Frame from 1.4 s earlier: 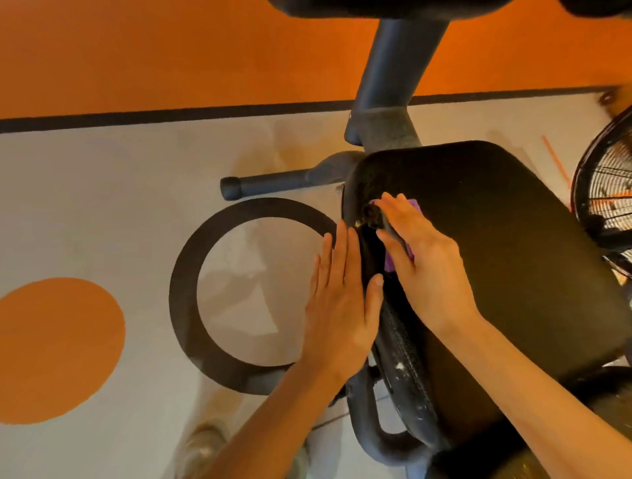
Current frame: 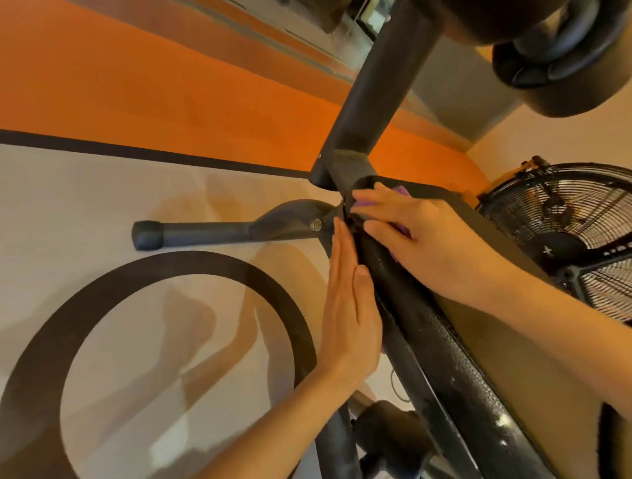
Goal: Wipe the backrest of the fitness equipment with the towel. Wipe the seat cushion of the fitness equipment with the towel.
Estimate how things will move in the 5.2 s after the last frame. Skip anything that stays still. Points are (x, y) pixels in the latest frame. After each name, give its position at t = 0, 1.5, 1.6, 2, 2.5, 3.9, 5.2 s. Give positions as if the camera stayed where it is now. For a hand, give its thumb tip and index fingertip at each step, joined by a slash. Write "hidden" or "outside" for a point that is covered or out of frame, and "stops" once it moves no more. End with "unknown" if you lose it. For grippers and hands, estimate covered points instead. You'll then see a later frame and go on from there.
purple and grey towel: (389, 209) (464, 329) (532, 428) outside (512, 416) outside outside
left hand: (361, 264)/(346, 224) (368, 243)/(368, 200) (368, 245)/(368, 201) (397, 253)/(392, 200) (425, 274)/(440, 222) (467, 310)/(487, 255) outside/(592, 450)
right hand: (366, 224)/(344, 205) (450, 393)/(423, 326) (498, 475)/(464, 389) outside/(501, 449) (472, 426)/(449, 354) outside outside

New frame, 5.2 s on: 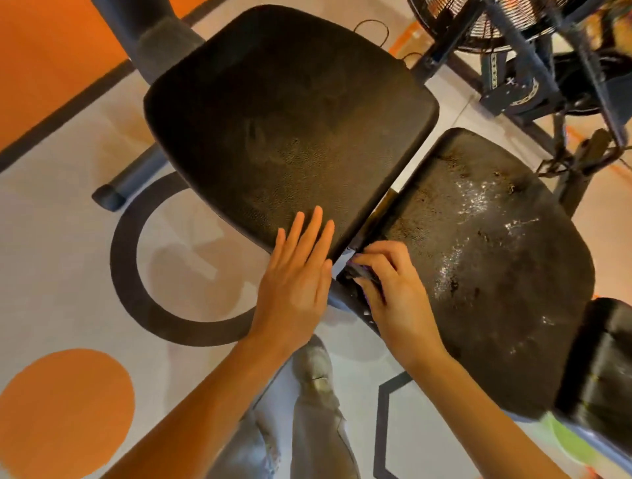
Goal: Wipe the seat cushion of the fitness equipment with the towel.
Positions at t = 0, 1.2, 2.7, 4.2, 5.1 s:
purple and grey towel: (367, 269) (425, 198) (470, 145) (491, 170) (487, 190)
left hand: (329, 257)/(329, 221) (339, 255)/(331, 219) (384, 197)/(381, 159) (407, 222)/(382, 161) (397, 224)/(407, 196)
right hand: (359, 269)/(354, 262) (395, 206)/(394, 192) (452, 140)/(458, 122) (463, 170)/(480, 148) (465, 196)/(476, 170)

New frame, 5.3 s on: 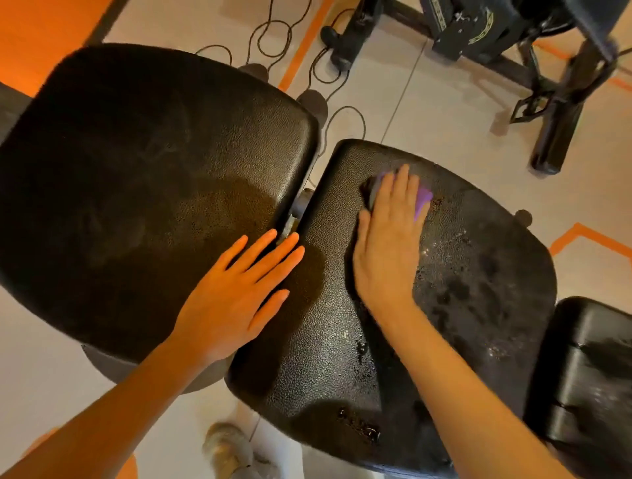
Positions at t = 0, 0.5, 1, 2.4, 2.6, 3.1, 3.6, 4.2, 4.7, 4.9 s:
purple and grey towel: (403, 198) (410, 225) (466, 184) (388, 345) (402, 325) (344, 396) (344, 349) (352, 335) (343, 382) (371, 313)
left hand: (285, 288)/(296, 246) (284, 289)/(297, 247) (285, 288)/(297, 246) (265, 321)/(288, 282) stops
right hand: (366, 209)/(391, 176) (385, 240)/(398, 202) (435, 184)/(463, 158) (357, 354)/(379, 310) (363, 329)/(395, 294) (303, 414)/(320, 362) (315, 370)/(326, 321) (322, 353)/(336, 308) (310, 406)/(321, 355) (339, 328)/(357, 288)

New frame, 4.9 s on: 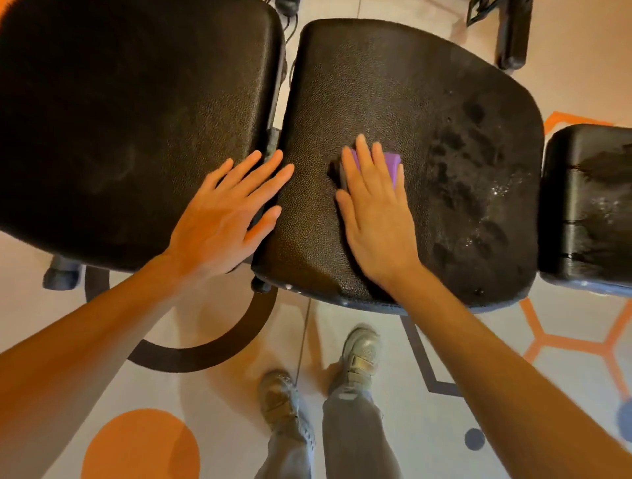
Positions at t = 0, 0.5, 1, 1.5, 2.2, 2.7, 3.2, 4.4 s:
purple and grey towel: (372, 170) (428, 254) (456, 203) (477, 146) (475, 117) (482, 50) (481, 115) (505, 173)
left hand: (276, 204)/(285, 164) (293, 194)/(297, 155) (381, 181)/(376, 138) stops
right hand: (345, 192)/(354, 153) (401, 282)/(401, 238) (429, 218)/(433, 182) (444, 151)/(465, 120) (439, 127)/(457, 94) (449, 51)/(472, 23) (442, 135)/(461, 97) (475, 202)/(483, 161)

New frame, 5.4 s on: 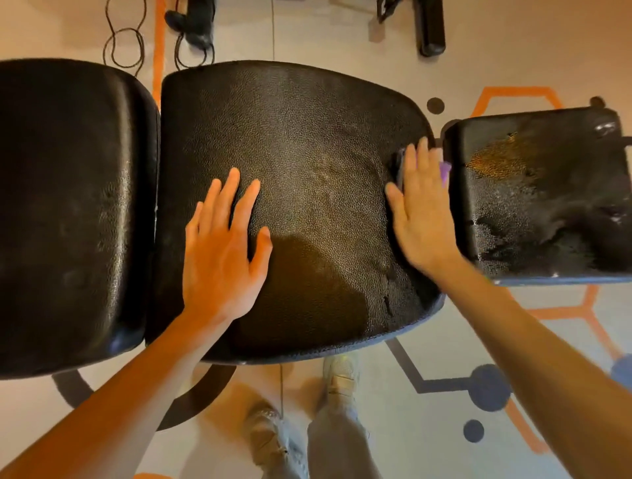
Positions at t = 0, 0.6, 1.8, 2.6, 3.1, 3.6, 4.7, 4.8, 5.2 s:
purple and grey towel: (428, 172) (403, 253) (429, 247) (440, 292) (434, 315) (374, 338) (328, 341) (295, 346) (284, 350)
left hand: (263, 228)/(251, 182) (261, 228)/(251, 183) (313, 280)/(303, 233) (313, 295)/(303, 244) (309, 320)/(312, 266) (309, 322)/(315, 270) (212, 360)/(225, 312) (213, 356)/(226, 312) (76, 376)/(53, 327)
right hand: (392, 184)/(413, 151) (380, 280)/(382, 236) (410, 260)/(413, 222) (430, 306)/(432, 264) (420, 328)/(431, 291) (344, 346)/(356, 329) (314, 338)/(291, 358) (292, 349)/(259, 366) (295, 350)/(255, 363)

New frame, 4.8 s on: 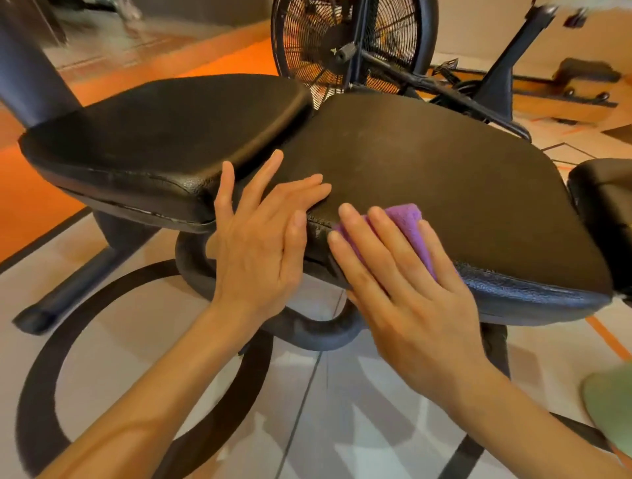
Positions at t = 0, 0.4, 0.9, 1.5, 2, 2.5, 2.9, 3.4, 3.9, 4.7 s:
purple and grey towel: (389, 240) (374, 238) (386, 246) (273, 231) (322, 238) (294, 207) (297, 199) (281, 194) (523, 270) outside
left hand: (297, 200)/(324, 185) (176, 148)/(194, 112) (193, 177)/(205, 157) (197, 178)/(207, 160) (190, 176)/(202, 160) (189, 175)/(204, 159) (191, 176)/(205, 161) (192, 175)/(206, 162) (202, 187)/(208, 168) outside/(375, 12)
right hand: (371, 277)/(344, 228) (376, 277)/(339, 226) (381, 276)/(348, 236) (284, 263)/(235, 233) (333, 268)/(280, 234) (291, 237)/(263, 197) (292, 233)/(268, 188) (275, 228)/(252, 191) (546, 354)/(480, 250) outside

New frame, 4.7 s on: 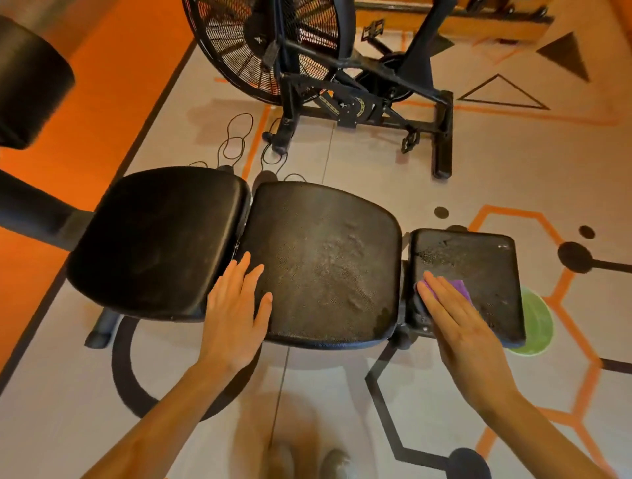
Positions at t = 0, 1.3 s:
purple and grey towel: (444, 294) (372, 173)
left hand: (269, 292)/(261, 266) (296, 195)/(268, 182)
right hand: (440, 340)/(420, 285) (366, 192)/(358, 170)

